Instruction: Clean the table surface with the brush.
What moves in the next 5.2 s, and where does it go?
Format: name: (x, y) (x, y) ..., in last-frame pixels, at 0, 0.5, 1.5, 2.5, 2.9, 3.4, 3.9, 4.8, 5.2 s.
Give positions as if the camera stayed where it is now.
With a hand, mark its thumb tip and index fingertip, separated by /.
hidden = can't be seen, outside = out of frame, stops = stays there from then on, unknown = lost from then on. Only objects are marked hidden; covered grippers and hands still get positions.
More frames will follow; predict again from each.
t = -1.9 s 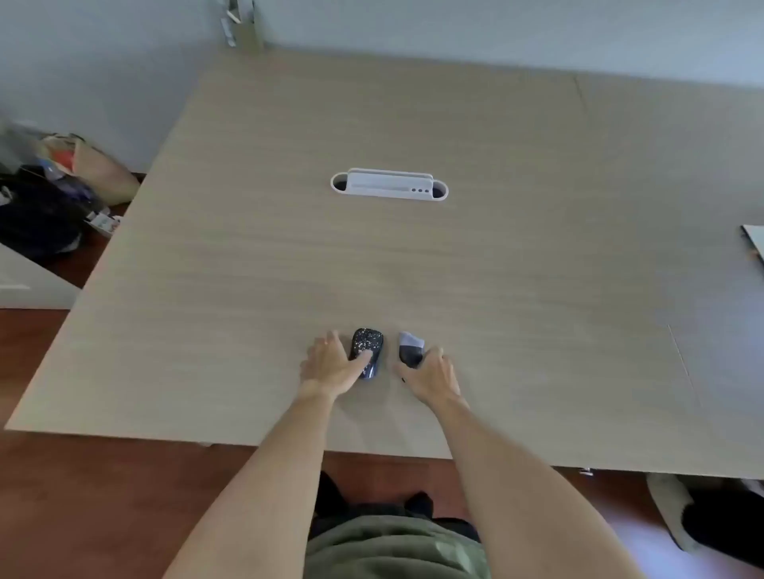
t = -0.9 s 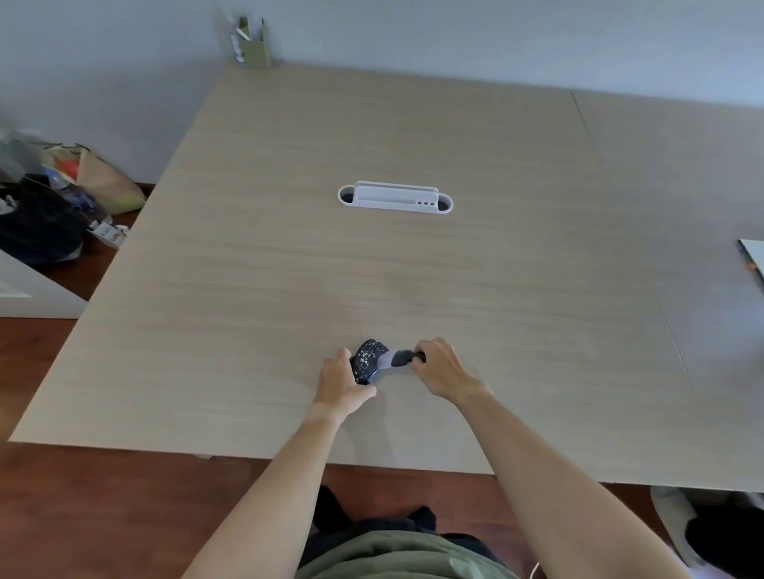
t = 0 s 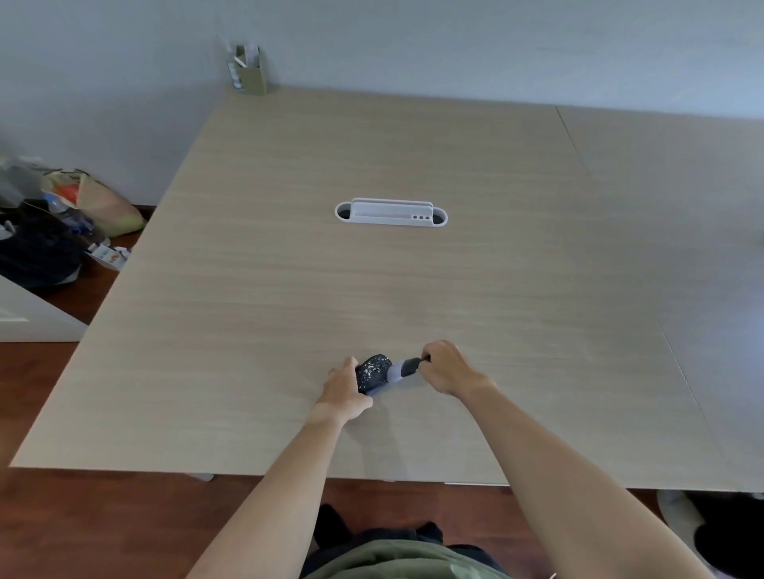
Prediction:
black brush with pale bristles: (408, 368) (397, 364) (390, 361) (397, 365) (397, 359) (391, 365) (402, 366) (382, 364) (386, 368)
left hand: (366, 402)/(357, 375) (356, 399)/(362, 372) (339, 384)/(360, 362) (345, 369)/(368, 353) (345, 364)/(368, 353) (387, 395)/(349, 351) (374, 404)/(356, 346) (359, 408)/(363, 345) (357, 406)/(361, 351)
right hand: (431, 367)/(429, 374) (419, 366)/(415, 372) (414, 360)/(411, 368) (418, 361)/(415, 364) (416, 360)/(414, 362) (415, 368)/(410, 371) (423, 366)/(416, 367) (403, 364)/(399, 368) (408, 365)/(403, 369)

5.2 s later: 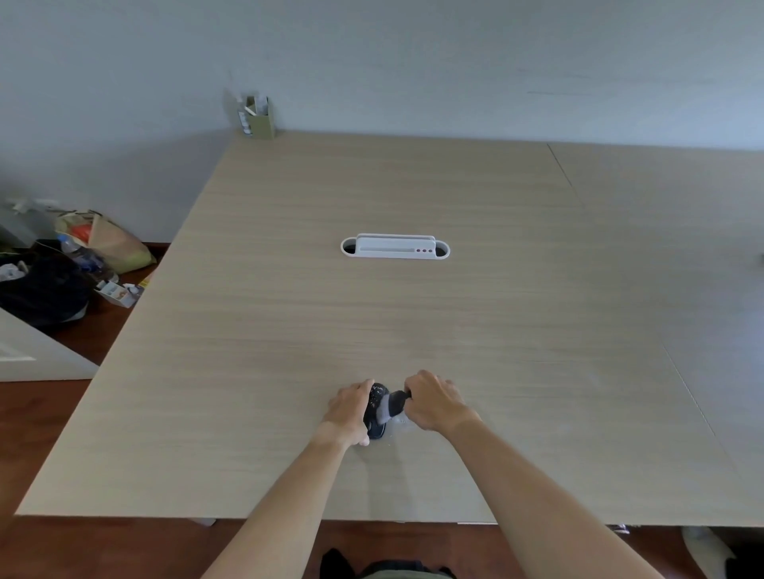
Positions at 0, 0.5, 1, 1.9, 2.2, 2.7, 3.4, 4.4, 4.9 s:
left hand: (367, 443)/(370, 386) (369, 443)/(372, 378) (367, 445)/(371, 380) (391, 431)/(364, 395) (380, 435)/(362, 397) (375, 438)/(369, 395) (369, 438)/(375, 395) (363, 438)/(375, 398) (360, 415)/(376, 396)
right hand: (419, 400)/(414, 403) (421, 398)/(418, 403) (411, 398)/(415, 404) (418, 393)/(423, 398) (423, 396)/(426, 403) (418, 401)/(418, 408) (415, 398)/(415, 403) (424, 401)/(427, 404) (417, 411)/(424, 417)

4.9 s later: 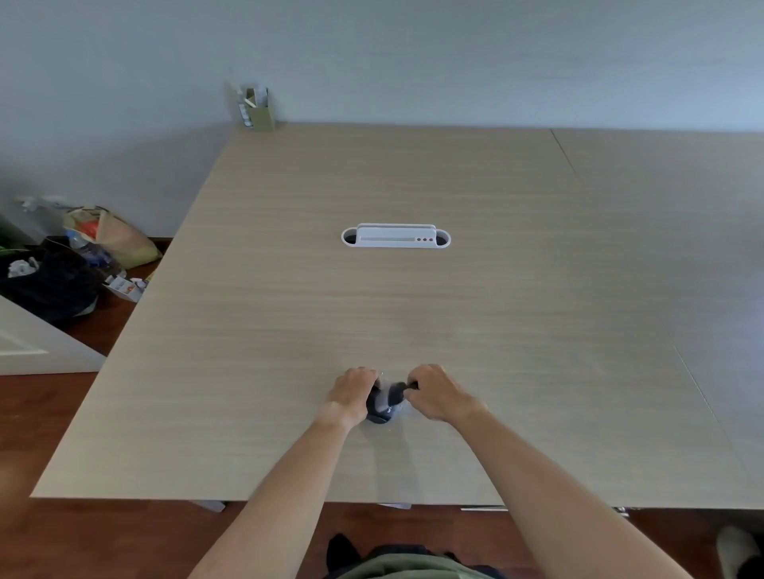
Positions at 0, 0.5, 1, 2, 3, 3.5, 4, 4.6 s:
black brush with pale bristles: (396, 392) (398, 397) (381, 383) (394, 388) (381, 374) (398, 391) (399, 377) (401, 380)
left hand: (360, 401)/(376, 383) (390, 420)/(357, 386) (390, 419)/(362, 386) (380, 434)/(369, 364) (385, 434)/(361, 391) (386, 427)/(362, 389) (376, 432)/(356, 393) (371, 434)/(361, 400)
right hand: (416, 396)/(422, 401) (418, 392)/(419, 395) (407, 388)/(409, 391) (412, 384)/(415, 388) (399, 371)/(402, 377) (414, 383)/(411, 383) (416, 373)/(416, 374) (418, 375)/(417, 376)

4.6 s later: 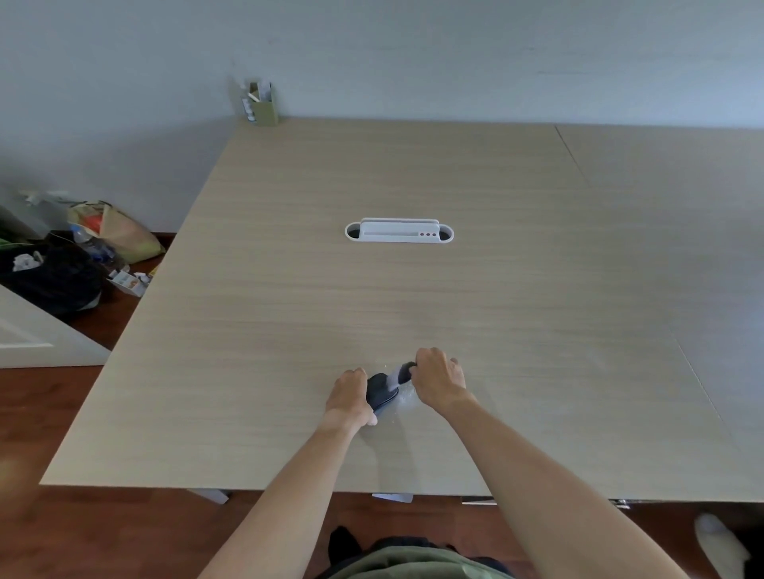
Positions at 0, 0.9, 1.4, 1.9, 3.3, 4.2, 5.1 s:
black brush with pale bristles: (405, 372) (389, 367) (404, 369) (392, 384) (398, 384) (407, 383) (404, 387)
left hand: (375, 425)/(365, 391) (374, 422)/(369, 386) (375, 422)/(369, 389) (375, 422)/(363, 397) (389, 418)/(372, 373) (374, 417)/(376, 371) (392, 411)/(398, 375)
right hand: (421, 367)/(421, 368) (405, 364)/(406, 367) (422, 361)/(419, 363) (415, 380)/(409, 384) (415, 377)/(412, 380) (428, 379)/(417, 380) (425, 382)/(414, 383)

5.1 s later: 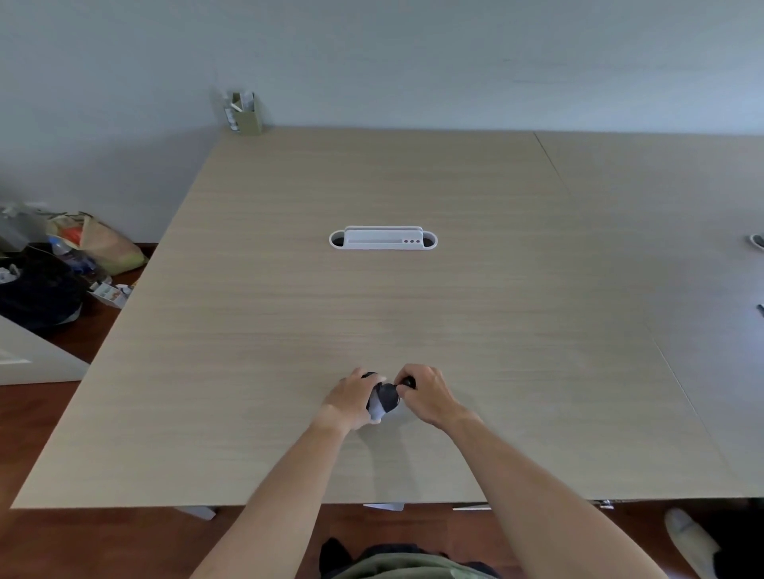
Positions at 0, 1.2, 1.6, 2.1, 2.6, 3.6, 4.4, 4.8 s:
black brush with pale bristles: (388, 395) (386, 390) (385, 378) (397, 367) (387, 375) (390, 393) (393, 401) (389, 384)
left hand: (377, 420)/(383, 383) (381, 422)/(363, 384) (380, 423)/(361, 382) (381, 423)/(360, 384) (383, 422)/(359, 375) (380, 436)/(374, 378) (367, 422)/(381, 381) (388, 415)/(367, 366)
right hand: (409, 390)/(398, 391) (404, 386)/(399, 387) (396, 376)/(399, 382) (411, 365)/(411, 372) (398, 373)/(398, 378) (407, 387)/(401, 389) (408, 399)/(403, 399) (403, 384)/(401, 385)

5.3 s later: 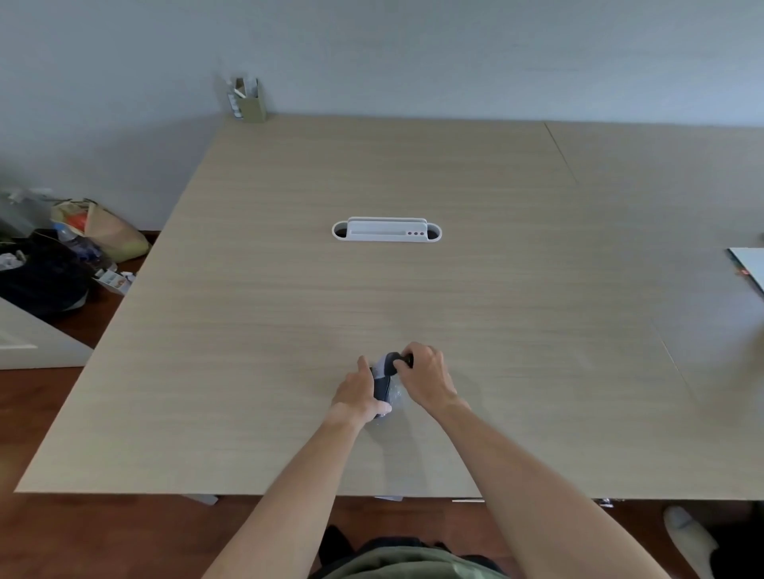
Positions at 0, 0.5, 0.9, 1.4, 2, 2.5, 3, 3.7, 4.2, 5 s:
black brush with pale bristles: (393, 363) (381, 373) (381, 367) (391, 361) (396, 371) (390, 388) (399, 391) (411, 375) (392, 391) (411, 372)
left hand: (385, 412)/(367, 374) (384, 412)/(356, 366) (386, 412)/(359, 369) (385, 411)/(360, 369) (385, 405)/(361, 371) (366, 413)/(374, 370) (352, 390)/(374, 374) (373, 412)/(375, 384) stops
right hand: (405, 363)/(405, 367) (400, 372)/(394, 375) (396, 368)/(401, 376) (406, 364)/(412, 375) (415, 367)/(412, 375) (408, 382)/(402, 388) (414, 390)/(410, 392) (425, 379)/(421, 378) (410, 388)/(406, 390) (422, 373)/(419, 374)

